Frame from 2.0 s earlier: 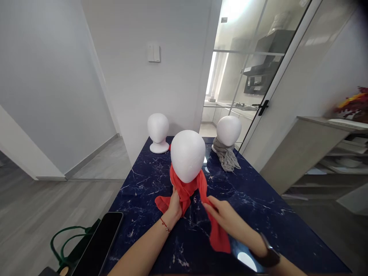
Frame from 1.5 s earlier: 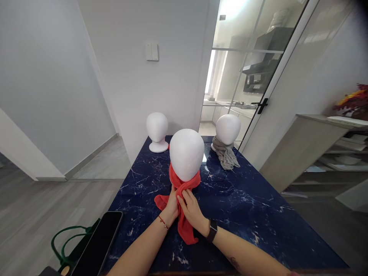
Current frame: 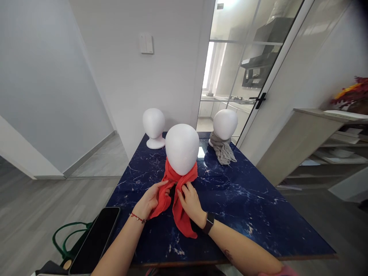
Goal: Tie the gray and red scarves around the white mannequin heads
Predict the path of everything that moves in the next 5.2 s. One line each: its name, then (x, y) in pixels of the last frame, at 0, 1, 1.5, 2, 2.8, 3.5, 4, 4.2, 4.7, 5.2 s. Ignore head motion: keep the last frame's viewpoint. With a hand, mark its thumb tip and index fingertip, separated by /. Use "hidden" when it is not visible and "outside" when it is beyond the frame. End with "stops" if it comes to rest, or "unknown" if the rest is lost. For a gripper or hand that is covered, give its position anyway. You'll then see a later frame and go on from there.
left hand: (169, 183)/(170, 184) (175, 194)/(176, 192) (170, 191)/(174, 189) (174, 184)/(179, 178) (174, 187)/(181, 183) (176, 188)/(183, 184) (177, 187)/(185, 180) (175, 186)/(185, 179) (176, 187)/(177, 188) (179, 185)/(177, 182)
right hand: (180, 191)/(178, 190) (180, 193)/(176, 196) (179, 189)/(182, 185) (180, 191)/(181, 182) (182, 189)/(183, 185) (185, 183)/(183, 179) (182, 185)/(181, 178) (182, 185)/(181, 179) (183, 185)/(181, 182) (184, 186)/(182, 190)

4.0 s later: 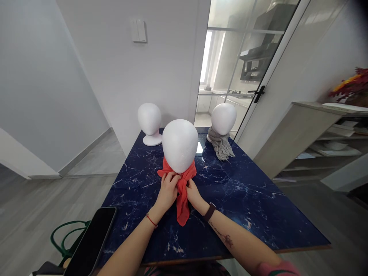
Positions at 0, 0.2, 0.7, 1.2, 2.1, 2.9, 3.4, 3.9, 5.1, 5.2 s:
left hand: (174, 185)/(183, 178) (173, 184)/(183, 177) (173, 185)/(175, 186) (176, 183)/(175, 179) (178, 187)/(176, 178) (176, 183)/(176, 179) (177, 185)/(176, 179) (182, 187)/(177, 179) (177, 186)/(177, 189) (176, 185)/(178, 189)
right hand: (180, 182)/(179, 175) (179, 183)/(178, 176) (181, 183)/(179, 179) (182, 183)/(180, 187) (179, 185)/(181, 192) (177, 190)/(175, 185) (178, 186)/(175, 197) (186, 183)/(183, 176) (184, 186)/(176, 185) (184, 185)/(177, 186)

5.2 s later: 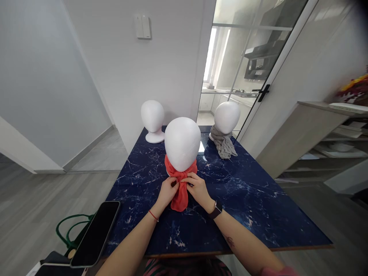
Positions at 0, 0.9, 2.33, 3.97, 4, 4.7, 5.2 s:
white mannequin head: (182, 144) (182, 144) (182, 144) (259, 143) (259, 144) (258, 144) (257, 146)
coral red scarf: (181, 180) (182, 180) (254, 178) stops
left hand: (179, 182)/(180, 185) (182, 172)/(182, 178) (165, 177)/(165, 173) (243, 171)/(238, 157) (243, 171)/(237, 156) (239, 174)/(236, 159) (208, 182)/(205, 168)
right hand: (186, 182)/(179, 182) (190, 173)/(186, 177) (200, 174)/(201, 166) (255, 168)/(252, 159) (255, 168)/(252, 159) unknown

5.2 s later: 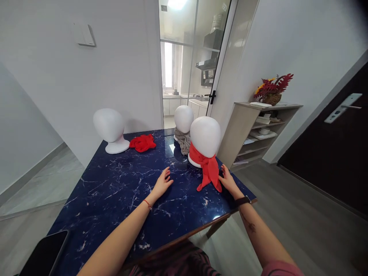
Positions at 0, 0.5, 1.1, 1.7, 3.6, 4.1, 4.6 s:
white mannequin head: (110, 129) (110, 129) (110, 129) (110, 129) (128, 158) (134, 156) (131, 155)
bright red scarf: (143, 143) (143, 143) (143, 143) (143, 143) (164, 161) (164, 166) (168, 168)
left hand: (172, 181)/(169, 168) (158, 179)/(158, 173) (145, 180)/(145, 176) (118, 161)/(115, 157) (141, 178)/(124, 174) (144, 175)/(128, 170) (144, 175)/(128, 168)
right hand: (215, 174)/(220, 163) (184, 210)/(177, 201) (150, 175)/(147, 177) (146, 177)/(146, 177) (172, 163)/(171, 168) (170, 167)/(171, 173) (172, 171)/(173, 166)

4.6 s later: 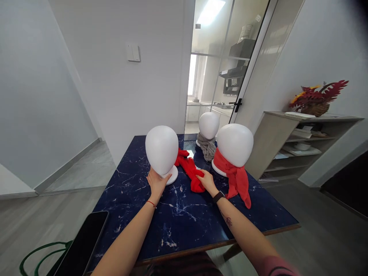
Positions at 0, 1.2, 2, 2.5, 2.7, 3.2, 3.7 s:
bright red scarf: (191, 171) (189, 186) (197, 191) (186, 191) (190, 195) (189, 202) (188, 197)
left hand: (170, 174)/(156, 165) (193, 200)/(190, 183) (193, 201)/(193, 196) (193, 202)/(194, 196) (191, 205)/(194, 200) (194, 215)/(197, 207) (193, 211)/(195, 205)
right hand: (196, 174)/(197, 170) (193, 175)/(190, 180) (211, 166)/(215, 165) (188, 204)/(181, 200) (197, 182)/(192, 186) (186, 164)/(189, 155) (191, 154)/(191, 155)

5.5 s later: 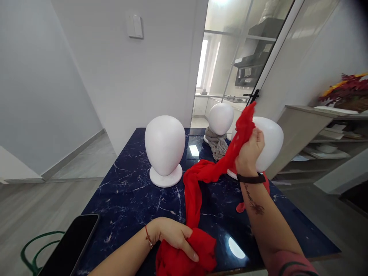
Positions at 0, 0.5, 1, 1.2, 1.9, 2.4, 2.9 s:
bright red scarf: (194, 188) (197, 197) (177, 200) (174, 207) (155, 236) (187, 198) (179, 194)
left hand: (203, 264)/(208, 269) (198, 223)/(201, 203) (165, 205)/(165, 196) (136, 197)/(129, 187) (107, 224)/(76, 211) (110, 222)/(114, 212) (123, 226)/(125, 202)

